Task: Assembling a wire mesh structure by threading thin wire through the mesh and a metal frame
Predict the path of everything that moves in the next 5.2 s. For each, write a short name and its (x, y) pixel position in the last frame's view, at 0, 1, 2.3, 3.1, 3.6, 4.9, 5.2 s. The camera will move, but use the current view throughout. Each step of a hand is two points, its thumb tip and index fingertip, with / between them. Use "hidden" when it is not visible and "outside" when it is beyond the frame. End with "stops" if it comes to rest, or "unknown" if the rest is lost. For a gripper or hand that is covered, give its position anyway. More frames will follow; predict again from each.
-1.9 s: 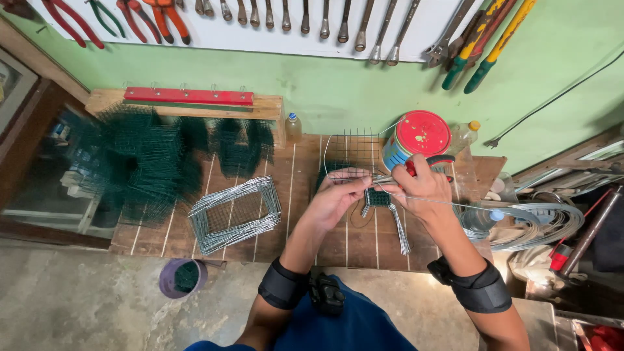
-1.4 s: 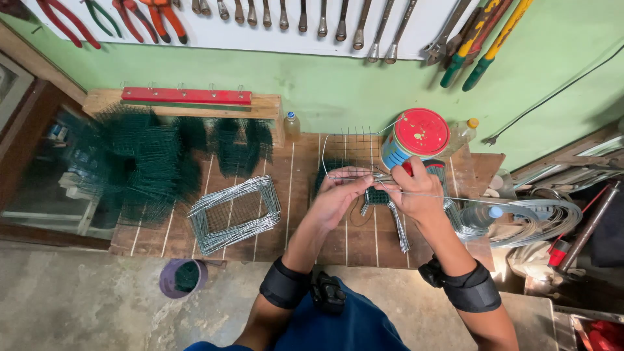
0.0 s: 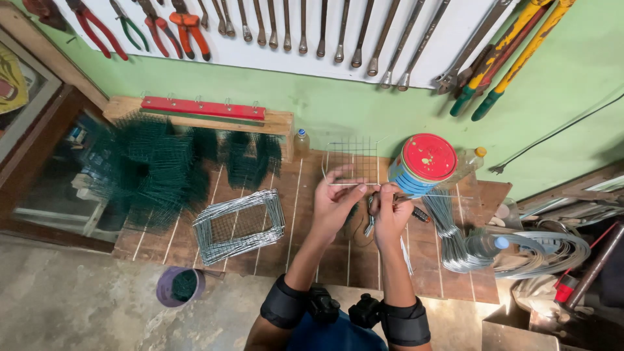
wire mesh panel with bent metal frame: (353, 164) (334, 159) (304, 157) (305, 168) (306, 168) (311, 171) (318, 181)
red and black handled pliers: (390, 199) (372, 199) (318, 195) (315, 200) (336, 183) (342, 190) (347, 192)
left hand: (361, 188)/(351, 167) (333, 184)/(325, 165) (308, 180)/(309, 166) (299, 181)/(301, 172) (300, 188)/(307, 176) (305, 192)/(311, 175) (306, 199)/(315, 185)
right hand: (386, 185)/(378, 190) (365, 185)/(354, 187) (318, 184)/(314, 201) (312, 187)/(314, 202) (315, 194)/(322, 180) (318, 202)/(329, 189) (324, 211)/(336, 193)

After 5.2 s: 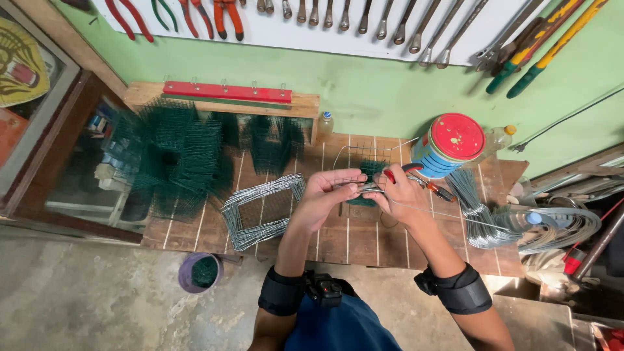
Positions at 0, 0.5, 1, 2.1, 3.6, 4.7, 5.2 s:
wire mesh panel with bent metal frame: (362, 168) (359, 164) (351, 155) (371, 190) (391, 138) (349, 143) (352, 145)
red and black handled pliers: (390, 178) (389, 181) (369, 193) (395, 189) (414, 168) (364, 183) (362, 184)
left hand: (353, 186)/(360, 172) (358, 188)/(362, 173) (355, 178)/(356, 164) (347, 168)/(351, 153) (375, 167)/(359, 156) (345, 167)/(347, 146) (351, 169)/(354, 149)
right hand: (366, 198)/(377, 179) (366, 194)/(378, 182) (358, 185)/(362, 190) (380, 185)/(371, 183) (396, 158)/(395, 166) (360, 180)/(361, 183) (358, 178)/(355, 185)

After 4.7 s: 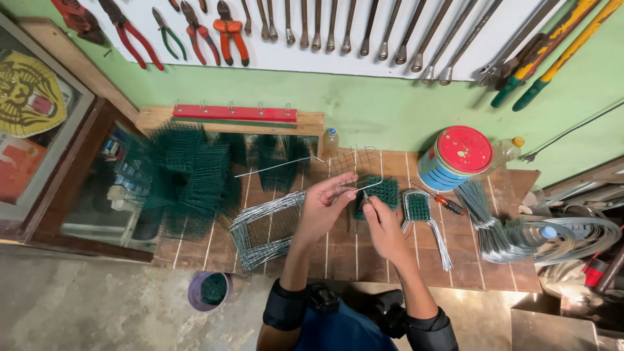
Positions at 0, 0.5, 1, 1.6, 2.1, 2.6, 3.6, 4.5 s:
wire mesh panel with bent metal frame: (355, 170) (358, 172) (359, 171) (362, 175) (369, 181) (373, 189) (371, 186) (377, 182)
red and black handled pliers: (371, 209) (368, 210) (371, 214) (371, 220) (372, 224) (373, 232) (374, 227) (396, 201)
left hand: (351, 194)/(353, 173) (357, 196)/(360, 176) (360, 197)/(361, 176) (364, 200)/(366, 181) (364, 202)/(368, 185) (369, 202)/(376, 189) (367, 197)/(373, 184) (368, 206)/(375, 186)
right hand: (366, 206)/(367, 209) (365, 204)/(361, 211) (368, 205)/(362, 213) (374, 206)/(368, 227) (371, 211)/(369, 229) (376, 209)/(371, 233) (374, 205)/(374, 229) (377, 210)/(381, 203)

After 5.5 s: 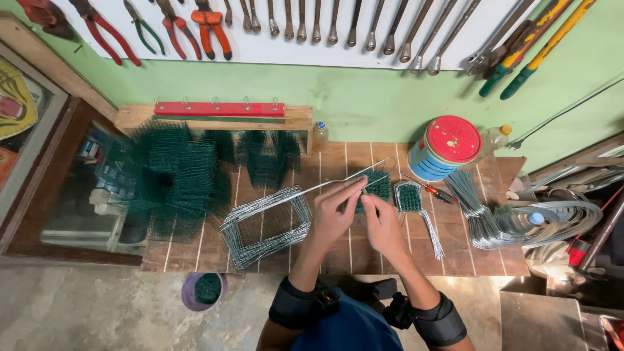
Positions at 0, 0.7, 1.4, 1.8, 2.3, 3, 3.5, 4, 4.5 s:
red and black handled pliers: (371, 207) (385, 190) (387, 200) (377, 205) (391, 197) (392, 192) (391, 194) (392, 194) (396, 201)
left hand: (359, 191)/(364, 177) (353, 198)/(358, 178) (362, 203)/(367, 181) (357, 198)/(360, 179) (359, 202)/(360, 179) (353, 205)/(351, 175) (349, 197)/(348, 182) (360, 202)/(358, 175) (365, 206)/(362, 181)
right hand: (365, 198)/(367, 209) (366, 206)/(372, 195) (372, 206)/(373, 203) (363, 205)/(369, 199) (378, 191)/(373, 192) (380, 188)/(380, 201) (376, 189)/(376, 196) (381, 187)/(377, 195) (385, 193)/(382, 199)

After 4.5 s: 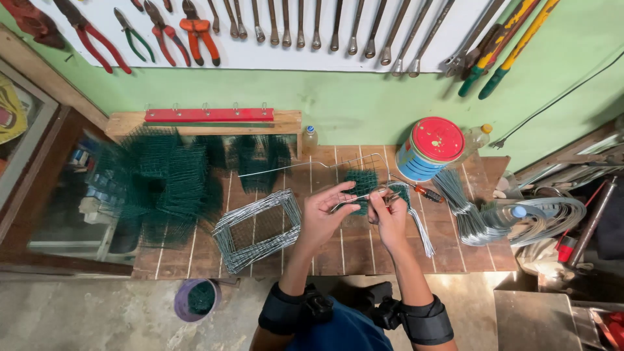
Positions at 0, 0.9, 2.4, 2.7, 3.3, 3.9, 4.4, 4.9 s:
wire mesh panel with bent metal frame: (359, 176) (356, 183) (364, 184) (396, 156) (361, 169) (353, 169) (351, 168) (347, 169)
red and black handled pliers: (386, 202) (380, 205) (393, 209) (406, 201) (388, 203) (379, 202) (376, 202) (371, 207)
left hand: (356, 207)/(352, 183) (346, 203)/(346, 190) (346, 206)/(349, 186) (356, 210)/(346, 169) (356, 199)/(359, 178) (351, 195)/(347, 175) (349, 197)/(342, 168) (345, 193)/(338, 171)
right hand: (375, 195)/(373, 201) (367, 197)/(367, 203) (380, 202)/(376, 208) (403, 185)/(395, 189) (376, 194)/(368, 200) (365, 195)/(364, 205) (364, 193)/(358, 201) (357, 196)/(358, 210)

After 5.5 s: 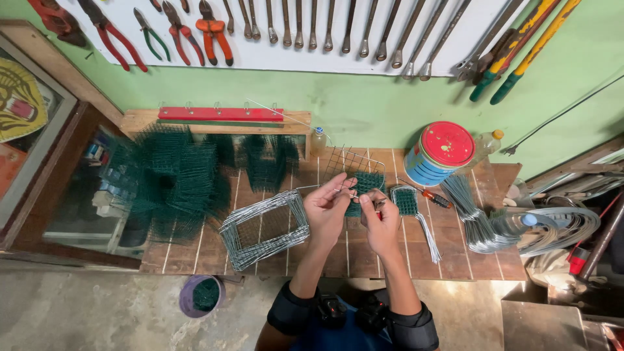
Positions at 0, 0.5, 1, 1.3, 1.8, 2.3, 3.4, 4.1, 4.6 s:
wire mesh panel with bent metal frame: (353, 171) (360, 193) (367, 192) (367, 192) (373, 176) (366, 174) (355, 170) (344, 167) (346, 168)
red and black handled pliers: (378, 209) (401, 201) (408, 205) (409, 209) (409, 211) (405, 209) (394, 202) stops
left hand: (348, 193)/(345, 174) (337, 194)/(351, 172) (344, 188)/(344, 168) (353, 198)/(347, 172) (366, 202)/(368, 178) (360, 197)/(359, 178) (353, 192)/(349, 169) (344, 185)/(337, 167) (346, 192)/(341, 168)
right hand: (364, 198)/(367, 213) (396, 185)/(387, 182) (402, 188)/(390, 190) (408, 190)/(397, 197) (413, 191)/(398, 198) (404, 190)/(389, 195) (392, 186)/(378, 189) (380, 184)/(369, 190) (385, 186)/(373, 188)

